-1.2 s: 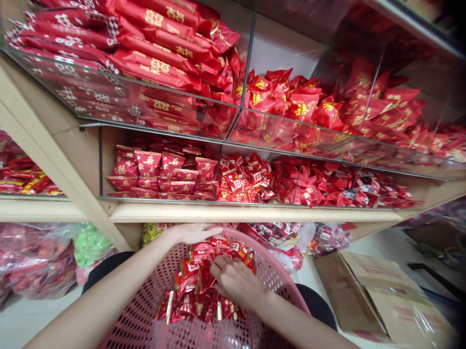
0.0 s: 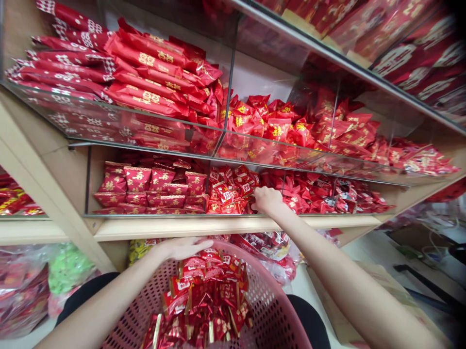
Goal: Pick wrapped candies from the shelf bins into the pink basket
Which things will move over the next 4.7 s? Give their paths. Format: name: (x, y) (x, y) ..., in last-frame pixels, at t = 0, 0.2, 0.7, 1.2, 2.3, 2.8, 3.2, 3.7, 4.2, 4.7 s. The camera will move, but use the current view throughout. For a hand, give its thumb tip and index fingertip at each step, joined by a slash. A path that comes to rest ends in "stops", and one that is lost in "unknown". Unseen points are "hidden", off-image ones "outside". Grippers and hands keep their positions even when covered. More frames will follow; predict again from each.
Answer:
pink perforated plastic basket: (206, 308) (207, 309) (192, 328) (195, 326) (205, 321) (204, 327) (195, 330) (191, 330) (206, 317) (206, 317)
left hand: (212, 243)/(218, 239) (213, 243)/(219, 237) (211, 244)/(215, 241) (211, 244)/(214, 241) (211, 243)/(215, 241) (211, 244)/(215, 241) (212, 244)/(216, 243) (212, 243)/(214, 244) (215, 260)/(223, 253) (224, 254)/(216, 263)
right hand: (253, 206)/(253, 197) (263, 201)/(264, 194) (194, 315)/(188, 299) (168, 337)/(168, 327) (264, 202)/(263, 205) (273, 200)/(273, 203) (215, 282)/(215, 287) (198, 286)/(200, 294) (238, 248)/(239, 251) (239, 246)/(240, 251)

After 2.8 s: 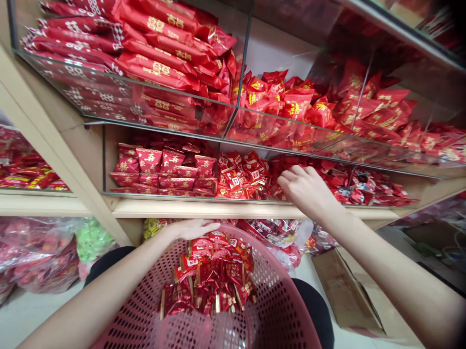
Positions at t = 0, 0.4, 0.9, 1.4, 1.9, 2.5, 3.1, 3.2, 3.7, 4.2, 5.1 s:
pink perforated plastic basket: (211, 296) (203, 298) (200, 297) (213, 287) (213, 287) (213, 287) (213, 287) (213, 287) (214, 289) (211, 290) (212, 285)
dark red candy with gold ends: hidden hidden hidden (233, 232) (236, 229) (238, 225) (229, 237) (229, 237) (223, 242) hidden hidden
left hand: (218, 226)/(222, 224) (219, 226)/(223, 226) (219, 225)/(221, 227) (222, 240)/(230, 235) (231, 235)/(223, 243) (233, 224)/(224, 236) (230, 232)/(221, 242) (229, 232)/(220, 242) (222, 211)/(207, 233) (223, 210)/(217, 229) (225, 215)/(221, 229)
right hand: (283, 185)/(283, 189) (222, 259)/(222, 264) (206, 262)/(208, 269) (245, 230)/(246, 234) (246, 228)/(246, 233) (253, 221)/(252, 226) (228, 253)/(229, 223) (228, 252)/(228, 224) (224, 259)/(221, 234) (194, 298)/(191, 276) (261, 191)/(262, 198)

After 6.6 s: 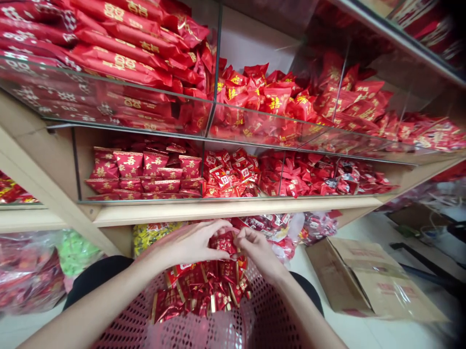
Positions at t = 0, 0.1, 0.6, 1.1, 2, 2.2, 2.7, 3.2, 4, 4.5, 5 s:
pink perforated plastic basket: (202, 296) (202, 296) (206, 293) (207, 294) (208, 289) (207, 290) (206, 291) (205, 289) (202, 303) (202, 303) (216, 288)
dark red candy with gold ends: (225, 242) (226, 243) (220, 269) hidden hidden hidden hidden hidden hidden hidden hidden
dark red candy with gold ends: hidden hidden hidden hidden hidden hidden (252, 188) (233, 230) (176, 269) hidden hidden
left hand: (228, 258)/(235, 229) (228, 255)/(237, 232) (217, 281)/(226, 264) (202, 283)/(220, 255) (226, 244)/(221, 243) (225, 243)/(222, 242) (220, 233)/(218, 233) (221, 233)/(224, 202) (178, 283)/(190, 251) (162, 305)/(177, 281) (174, 301)/(179, 281)
right hand: (236, 242)/(242, 245) (237, 242)/(244, 245) (248, 224)/(250, 234) (249, 224)/(250, 234) (257, 182)/(256, 181) (256, 186)/(255, 182) (261, 184)/(259, 183) (248, 231)/(250, 231) (244, 239)/(244, 224) (245, 237)/(245, 224) (247, 234)/(246, 223)

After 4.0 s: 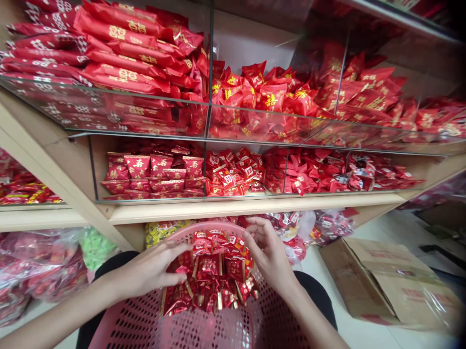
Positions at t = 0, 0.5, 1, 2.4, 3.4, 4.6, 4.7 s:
pink perforated plastic basket: (204, 294) (205, 294) (218, 281) (213, 272) (206, 283) (197, 293) (198, 294)
dark red candy with gold ends: hidden hidden hidden hidden (266, 183) (176, 281) (175, 282)
left hand: (185, 277)/(196, 248) (172, 298)/(186, 276) (182, 294)/(187, 276) (218, 225)/(222, 229) (219, 226)/(223, 227) (218, 225)/(220, 233) (218, 225)/(219, 234)
right hand: (247, 236)/(247, 222) (248, 234)/(249, 221) (250, 231)/(249, 220) (254, 183)/(257, 171) (275, 177)/(274, 182) (182, 267)/(178, 277) (185, 266)/(181, 273)

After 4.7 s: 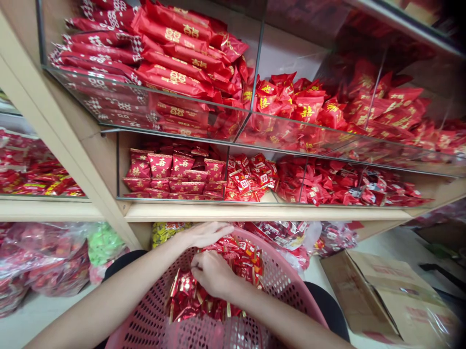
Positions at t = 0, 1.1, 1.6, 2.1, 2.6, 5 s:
pink perforated plastic basket: (216, 299) (218, 300) (218, 301) (219, 302) (223, 287) (231, 264)
left hand: (233, 229)/(232, 237) (231, 232)/(234, 231) (233, 232)/(234, 232) (232, 232)/(234, 233) (232, 231)/(236, 234) (234, 229)/(238, 225)

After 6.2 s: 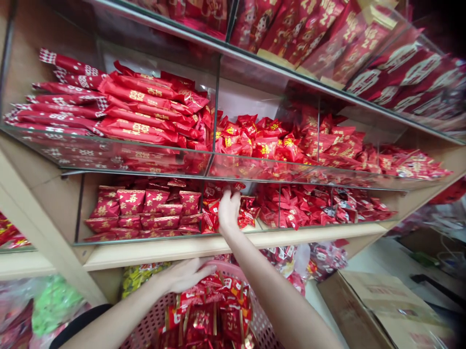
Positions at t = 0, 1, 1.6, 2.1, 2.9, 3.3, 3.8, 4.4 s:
pink perforated plastic basket: (208, 318) (204, 323) (205, 338) outside outside outside outside outside
dark red candy with gold ends: hidden hidden (240, 235) (229, 272) (216, 293) (210, 312) (204, 324) hidden
left hand: (214, 267)/(219, 261) (214, 267)/(218, 265) (216, 270)/(222, 259) (223, 284)/(216, 300) (212, 308)/(202, 338) (214, 271)/(211, 291) (212, 267)/(214, 283) (212, 262)/(218, 274)
right hand: (230, 186)/(227, 186) (255, 199)/(249, 199) (255, 234)/(255, 236) (240, 268)/(242, 270) (226, 284)/(222, 274) (207, 308)/(206, 306) (203, 314)/(203, 313) (161, 330)/(155, 325)

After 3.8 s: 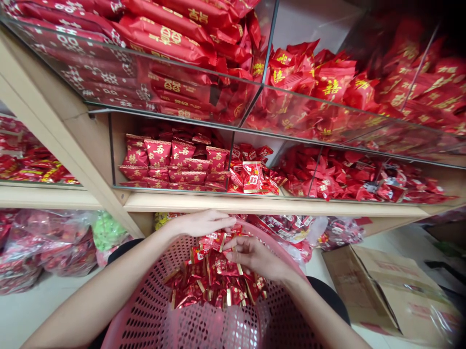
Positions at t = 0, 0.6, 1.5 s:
pink perforated plastic basket: (216, 293) (213, 290) (222, 279)
right hand: (227, 256)/(225, 256) (189, 262)/(183, 258) (274, 175)/(273, 171)

